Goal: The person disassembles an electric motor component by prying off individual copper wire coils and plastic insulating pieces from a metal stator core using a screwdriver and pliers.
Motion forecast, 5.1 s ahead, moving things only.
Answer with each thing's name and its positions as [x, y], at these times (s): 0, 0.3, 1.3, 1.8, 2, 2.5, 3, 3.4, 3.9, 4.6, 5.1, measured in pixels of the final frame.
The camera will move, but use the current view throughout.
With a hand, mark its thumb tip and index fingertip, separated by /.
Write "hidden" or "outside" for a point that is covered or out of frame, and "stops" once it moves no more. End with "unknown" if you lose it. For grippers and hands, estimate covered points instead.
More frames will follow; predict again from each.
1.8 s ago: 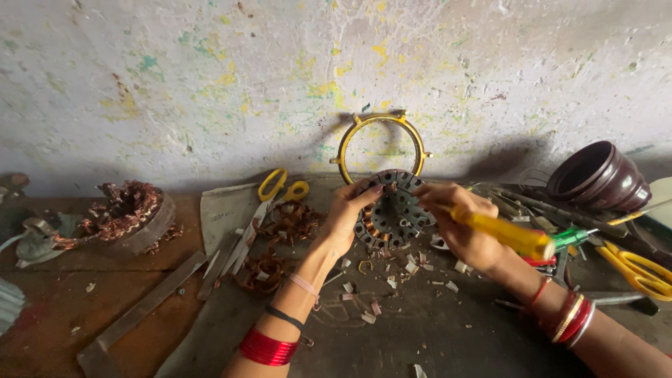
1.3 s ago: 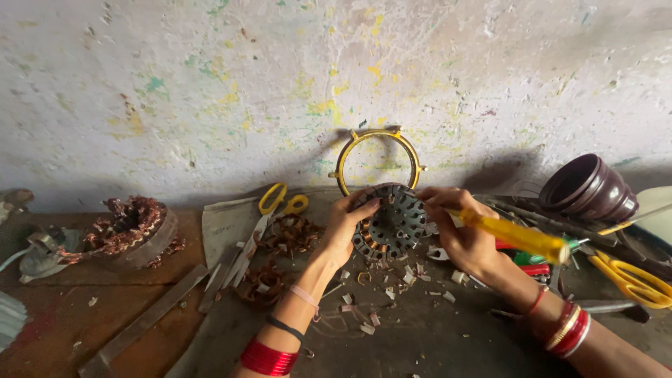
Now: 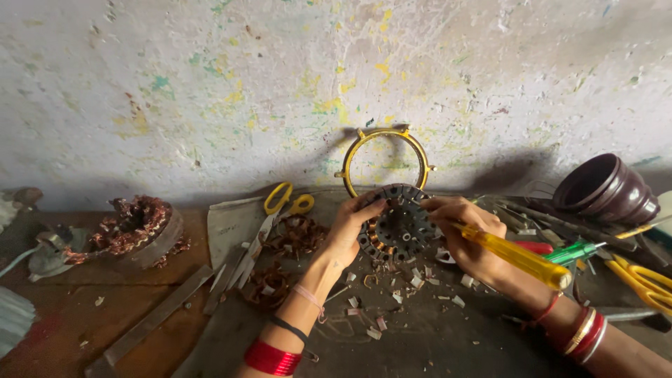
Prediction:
yellow-handled screwdriver: [486, 240] [479, 241] [480, 230] [475, 239] [469, 250] [499, 191] [501, 192] [488, 228] [469, 263] [500, 190] [500, 196]
right hand: [438, 217]/[438, 216] [431, 221]/[432, 218] [435, 216]/[434, 212] [435, 221]/[430, 218] [440, 223]/[428, 220] [441, 201]/[443, 196] [442, 203]/[445, 198] [432, 220]/[433, 214] [430, 233]/[423, 223] [441, 201]/[441, 195] [439, 200]/[441, 194]

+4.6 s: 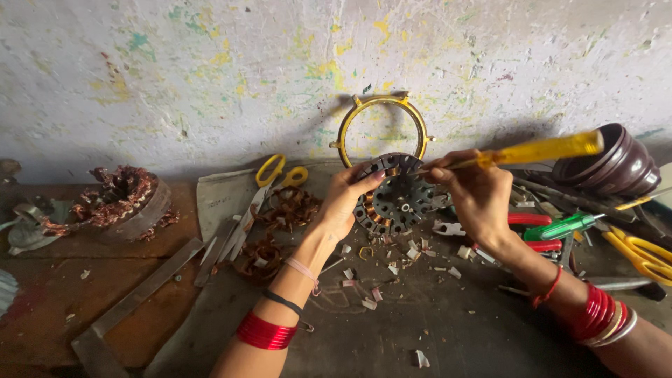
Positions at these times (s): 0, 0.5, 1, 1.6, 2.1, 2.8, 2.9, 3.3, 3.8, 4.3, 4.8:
yellow-handled screwdriver: [501, 158] [502, 164] [508, 159] [505, 158] [503, 168] [507, 167] [506, 168] [511, 150] [504, 181] [487, 197] [502, 210]
left hand: [383, 178]/[382, 174] [382, 180]/[380, 170] [384, 180]/[380, 177] [395, 193]/[388, 164] [393, 198]/[388, 165] [395, 200]/[390, 165] [395, 200]/[391, 166] [396, 202]/[390, 166] [390, 197]/[386, 165] stops
right hand: [438, 170]/[439, 163] [437, 169]/[439, 163] [442, 165]/[445, 160] [438, 170]/[438, 164] [436, 172]/[438, 167] [441, 168]/[442, 164] [440, 169]/[441, 164] [446, 159]/[447, 159] [437, 177]/[439, 169] [431, 183]/[430, 173] [431, 184]/[428, 181]

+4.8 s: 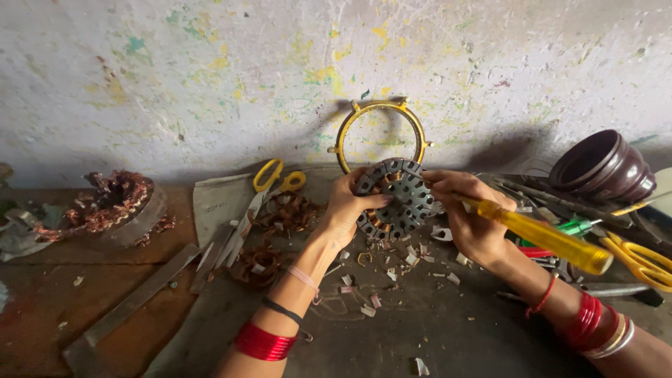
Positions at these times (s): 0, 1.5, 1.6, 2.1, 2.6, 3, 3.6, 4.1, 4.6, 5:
round metal stator with copper coils: [392, 200] [393, 199] [394, 200] [397, 199] [397, 200] [396, 199] [396, 197] [395, 197] [374, 203] [362, 203]
yellow-handled screwdriver: [506, 217] [509, 181] [519, 171] [503, 197] [505, 204] [496, 182] [478, 200] stops
red-handled pliers: [514, 244] [514, 244] [514, 244] [514, 244] [514, 244] [514, 244] [514, 244] [514, 244] [514, 244] [501, 228]
left hand: [389, 202]/[384, 175] [373, 173]/[379, 172] [370, 173]/[377, 170] [371, 170]/[382, 174] [377, 175]/[385, 174] [381, 176]/[388, 176] [389, 202]/[387, 180] [383, 222]/[383, 191] [367, 196]/[362, 181] [366, 185]/[364, 173]
right hand: [434, 190]/[431, 187] [439, 181]/[438, 173] [446, 176]/[446, 171] [437, 187]/[435, 177] [435, 195]/[434, 184] [429, 191]/[428, 186] [493, 209]/[493, 201] [505, 248]/[492, 212] [516, 258]/[485, 216] [500, 236]/[495, 229]

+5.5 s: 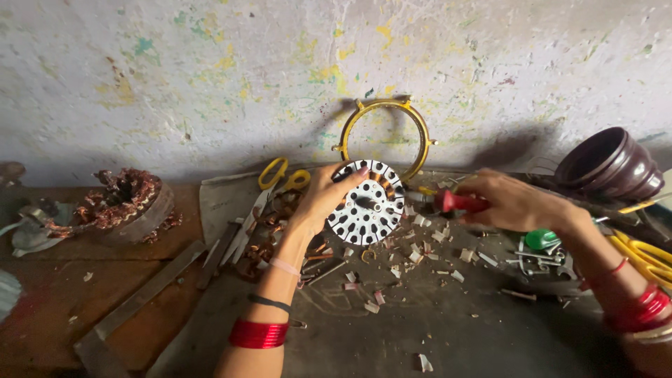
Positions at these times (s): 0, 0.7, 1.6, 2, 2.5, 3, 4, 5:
red-handled pliers: [460, 203] [445, 194] [449, 196] [453, 199] [455, 202] [473, 181] [443, 193] [444, 196]
left hand: [366, 173]/[366, 170] [363, 171]/[364, 172] [376, 178]/[377, 171] [384, 183]/[379, 166] [388, 196]/[385, 174] [372, 180]/[372, 173] [381, 188]/[380, 172] [384, 192]/[382, 170]
right hand: [460, 223]/[451, 208] [453, 206]/[449, 176] [467, 200]/[454, 174] [473, 205]/[465, 187] [472, 210]/[456, 180] [477, 185]/[476, 163] [458, 198]/[453, 170] [463, 205]/[461, 178]

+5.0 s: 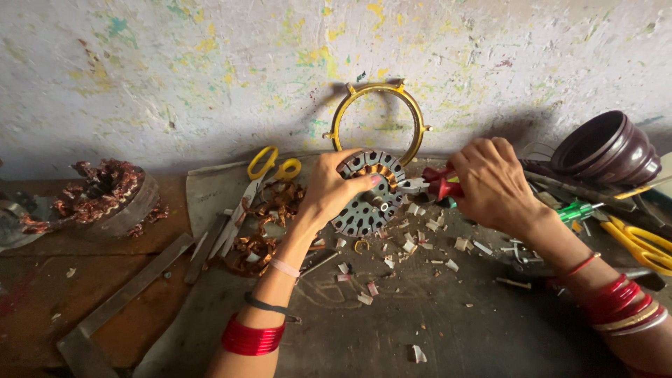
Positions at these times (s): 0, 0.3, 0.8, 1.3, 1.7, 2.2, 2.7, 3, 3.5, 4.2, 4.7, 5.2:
red-handled pliers: [443, 183] [445, 183] [448, 186] [446, 181] [445, 183] [450, 192] [456, 195] [449, 185] [454, 176] [443, 173] [439, 174] [439, 177]
left hand: [377, 180]/[374, 156] [380, 182]/[379, 159] [385, 193]/[389, 161] [377, 185]/[378, 157] [379, 184]/[375, 153] [382, 190]/[389, 161] [383, 193]/[387, 161] [376, 179]/[376, 152] [361, 177]/[360, 158] [367, 181]/[367, 159] stops
right hand: [458, 192]/[456, 164] [465, 189]/[462, 169] [464, 196]/[453, 165] [461, 191]/[452, 160] [466, 190]/[460, 168] [470, 196]/[461, 183] [473, 210]/[442, 196] [468, 195]/[473, 185] [456, 171]/[463, 150] [454, 177]/[448, 150] [448, 177]/[449, 152] [452, 186]/[451, 161]

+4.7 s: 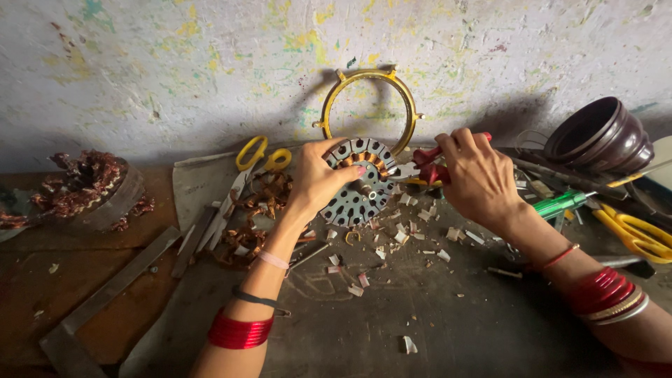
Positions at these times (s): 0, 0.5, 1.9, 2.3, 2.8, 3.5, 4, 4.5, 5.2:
red-handled pliers: [433, 165] [433, 168] [436, 170] [456, 169] [437, 162] [431, 165] [432, 172] [438, 179] [434, 170]
left hand: [360, 170]/[362, 152] [361, 171]/[363, 149] [345, 144]/[347, 162] [347, 144]/[348, 161] [349, 143]/[351, 158] [351, 143]/[351, 163] [353, 145]/[347, 169] [360, 148]/[355, 164] [353, 146]/[350, 165]
right hand: [442, 168]/[443, 142] [446, 177]/[445, 151] [443, 159]/[445, 142] [454, 153]/[473, 134] [441, 158]/[450, 135] [440, 161]/[443, 141] [431, 169]/[445, 155] [467, 203]/[426, 173] [446, 177]/[445, 156]

